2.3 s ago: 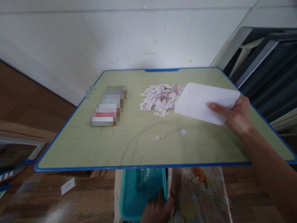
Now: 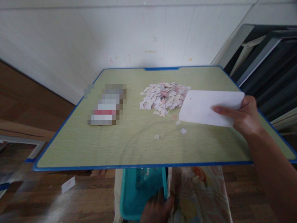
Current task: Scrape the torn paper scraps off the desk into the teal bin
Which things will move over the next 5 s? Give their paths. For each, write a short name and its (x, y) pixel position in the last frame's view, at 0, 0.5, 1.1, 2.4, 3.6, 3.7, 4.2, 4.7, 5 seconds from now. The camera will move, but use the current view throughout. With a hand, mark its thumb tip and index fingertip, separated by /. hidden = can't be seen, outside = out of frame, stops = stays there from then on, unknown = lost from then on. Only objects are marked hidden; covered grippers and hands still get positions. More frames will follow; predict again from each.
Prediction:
white plastic scraper card: (211, 108) (206, 106) (199, 110) (199, 107) (199, 105) (201, 107) (207, 113) (208, 106) (200, 109)
left hand: (165, 209)/(172, 193) (167, 208)/(172, 193) (168, 213)/(172, 193) (166, 208)/(172, 193) (164, 208)/(172, 193) (166, 210)/(172, 194) (166, 208)/(172, 195) (161, 204)/(172, 193) (162, 204)/(172, 193)
right hand: (214, 111)/(215, 105) (210, 109)/(210, 103) (204, 114)/(202, 107) (202, 110)/(203, 106) (204, 111)/(204, 105) (207, 112)/(207, 107) (210, 115)/(212, 109) (212, 110)/(212, 103) (204, 111)/(204, 106)

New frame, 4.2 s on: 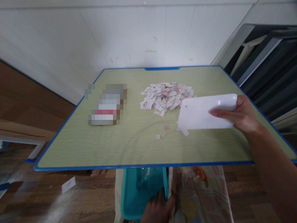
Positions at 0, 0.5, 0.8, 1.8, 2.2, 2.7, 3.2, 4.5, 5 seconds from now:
white plastic scraper card: (207, 113) (209, 106) (201, 109) (205, 105) (202, 106) (203, 105) (208, 107) (212, 107) (210, 112)
left hand: (166, 208)/(173, 195) (162, 204)/(173, 193) (163, 204)/(173, 193) (163, 204)/(173, 193) (162, 204)/(173, 194) (162, 204)/(173, 193) (161, 204)/(173, 193) (166, 207)/(173, 194) (165, 209)/(173, 193)
right hand: (211, 114)/(213, 109) (213, 110)/(213, 103) (205, 111)/(205, 106) (209, 109)/(214, 109) (204, 113)/(205, 109) (207, 111)/(209, 107) (209, 111)/(212, 107) (215, 113)/(216, 105) (214, 114)/(216, 108)

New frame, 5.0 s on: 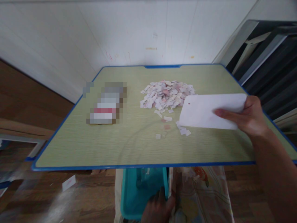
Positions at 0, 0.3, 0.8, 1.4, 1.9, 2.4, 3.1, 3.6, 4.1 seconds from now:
white plastic scraper card: (213, 111) (204, 108) (206, 107) (211, 108) (209, 104) (206, 111) (199, 112) (202, 112) (197, 107)
small bunch of white paper scraps: (184, 131) (184, 131) (184, 131) (184, 131) (184, 131) (184, 131) (187, 133) (191, 137) (191, 137)
right hand: (216, 114)/(219, 107) (209, 114)/(208, 106) (210, 113)/(209, 106) (213, 112)/(216, 107) (211, 109)/(214, 106) (212, 116)/(212, 111) (202, 107)/(201, 104) (207, 109)/(203, 105) (202, 105)/(201, 103)

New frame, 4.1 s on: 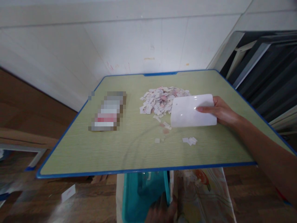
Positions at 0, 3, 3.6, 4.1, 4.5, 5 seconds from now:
white plastic scraper card: (194, 111) (216, 145) (217, 130) (193, 109) (184, 120) (183, 126)
small bunch of white paper scraps: (189, 141) (203, 165) hidden hidden hidden hidden
small bunch of pink and white paper scraps: (161, 136) (161, 136) (161, 136) (161, 136) (158, 140) (157, 146)
right hand: (198, 110)/(197, 107) (225, 147)/(224, 146) (224, 132)/(220, 126) (202, 112)/(198, 107) (190, 122)/(189, 119) (190, 126)/(186, 124)

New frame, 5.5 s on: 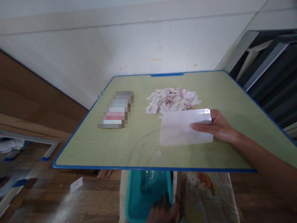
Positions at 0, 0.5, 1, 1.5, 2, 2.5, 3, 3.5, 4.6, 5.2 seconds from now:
white plastic scraper card: (187, 127) (191, 125) (192, 123) (190, 124) (185, 131) (194, 122) (189, 126) (198, 117) (188, 124) (188, 121)
left hand: (169, 208)/(177, 199) (170, 209)/(177, 199) (169, 209)/(177, 199) (169, 209)/(178, 198) (170, 209)/(177, 199) (167, 211)/(178, 198) (167, 212)/(177, 199) (166, 212)/(177, 198) (169, 216)/(177, 198) (172, 217)/(178, 198)
right hand: (195, 129)/(190, 125) (197, 126)/(193, 123) (198, 126)/(194, 121) (197, 127)/(194, 122) (194, 133)/(189, 127) (200, 125)/(197, 121) (197, 129)/(192, 124) (204, 118)/(203, 115) (196, 125)/(194, 122) (195, 123)/(193, 120)

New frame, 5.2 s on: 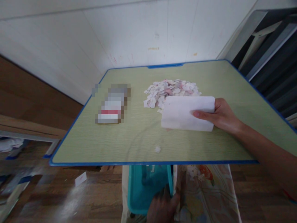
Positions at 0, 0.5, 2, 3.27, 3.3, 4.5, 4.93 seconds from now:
white plastic scraper card: (188, 113) (186, 119) (196, 105) (190, 112) (189, 112) (193, 117) (190, 127)
left hand: (173, 206)/(178, 189) (172, 204)/(178, 190) (172, 202)/(179, 189) (171, 200)/(178, 189) (171, 200)/(178, 189) (172, 197)/(177, 190) unknown
right hand: (196, 116)/(194, 112) (195, 121)/(191, 116) (203, 107)/(200, 102) (198, 114)/(194, 111) (197, 115)/(193, 112) (200, 118)/(197, 115) (198, 126)/(192, 123)

